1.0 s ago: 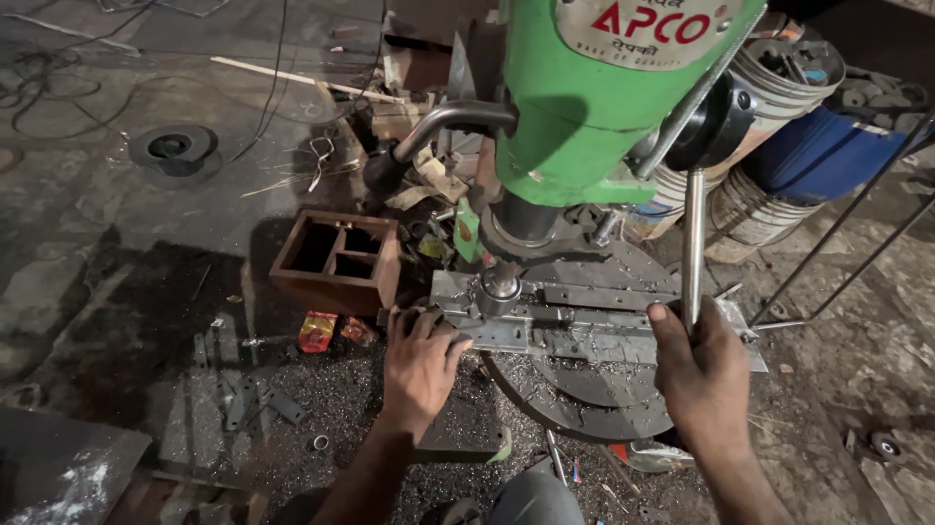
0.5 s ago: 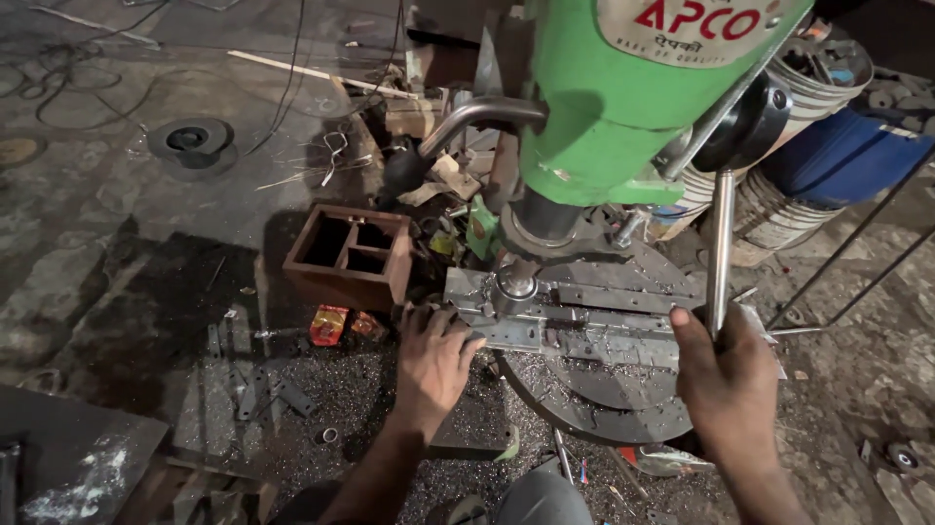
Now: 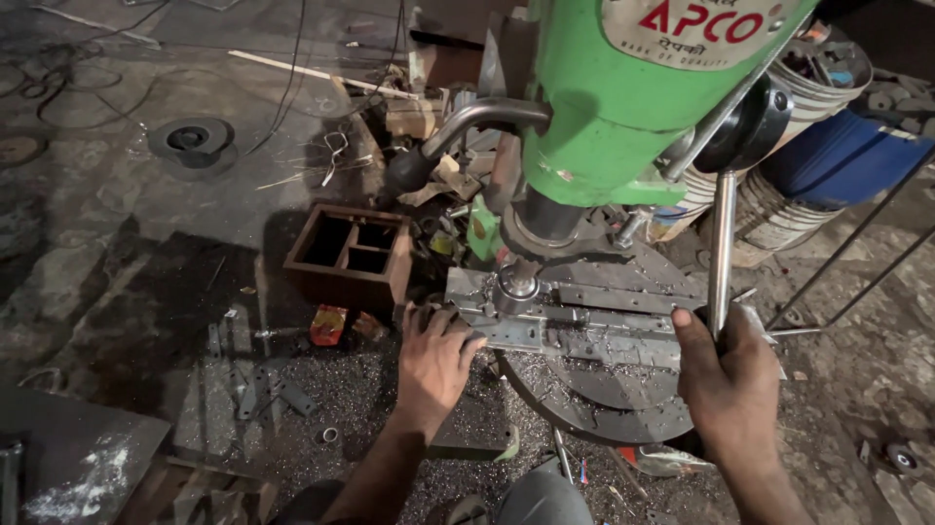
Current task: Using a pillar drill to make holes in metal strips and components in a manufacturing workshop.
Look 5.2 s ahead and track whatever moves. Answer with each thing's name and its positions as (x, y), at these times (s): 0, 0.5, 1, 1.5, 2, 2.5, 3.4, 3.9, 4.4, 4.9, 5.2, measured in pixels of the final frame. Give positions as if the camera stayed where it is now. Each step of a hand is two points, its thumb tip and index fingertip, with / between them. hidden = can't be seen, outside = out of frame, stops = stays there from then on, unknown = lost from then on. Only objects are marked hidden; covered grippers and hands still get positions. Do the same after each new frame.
steel drill feed lever: (722, 251) (726, 249) (719, 251) (731, 250) (713, 248) (707, 250) (699, 254) (690, 255) stops
left hand: (485, 338)/(464, 337) (484, 336)/(463, 333) (486, 339)/(465, 332) (486, 334)/(468, 325) (486, 336)/(469, 327) (440, 348)/(444, 331) (445, 356)/(462, 340) (447, 354)/(461, 337) (470, 353)/(467, 336) (479, 353)/(466, 342) (477, 352)/(461, 347)
right hand: (678, 316)/(690, 340) (682, 314)/(694, 338) (675, 313)/(686, 336) (683, 312)/(695, 334) (667, 294)/(684, 321) (662, 289)/(679, 314) (660, 286)/(677, 306) (656, 283)/(673, 300) stops

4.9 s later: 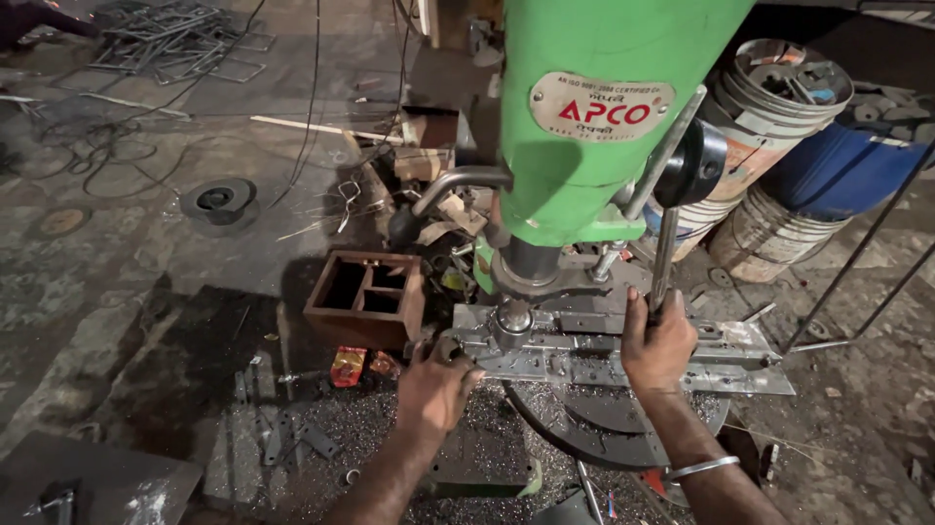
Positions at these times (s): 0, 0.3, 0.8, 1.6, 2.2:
steel drill feed lever: (663, 264) (661, 265) (660, 264) (656, 265) (700, 286)
right hand: (634, 290)/(651, 306) (633, 290)/(649, 304) (632, 289)/(649, 304) (629, 281)/(645, 298) (685, 355)/(714, 348)

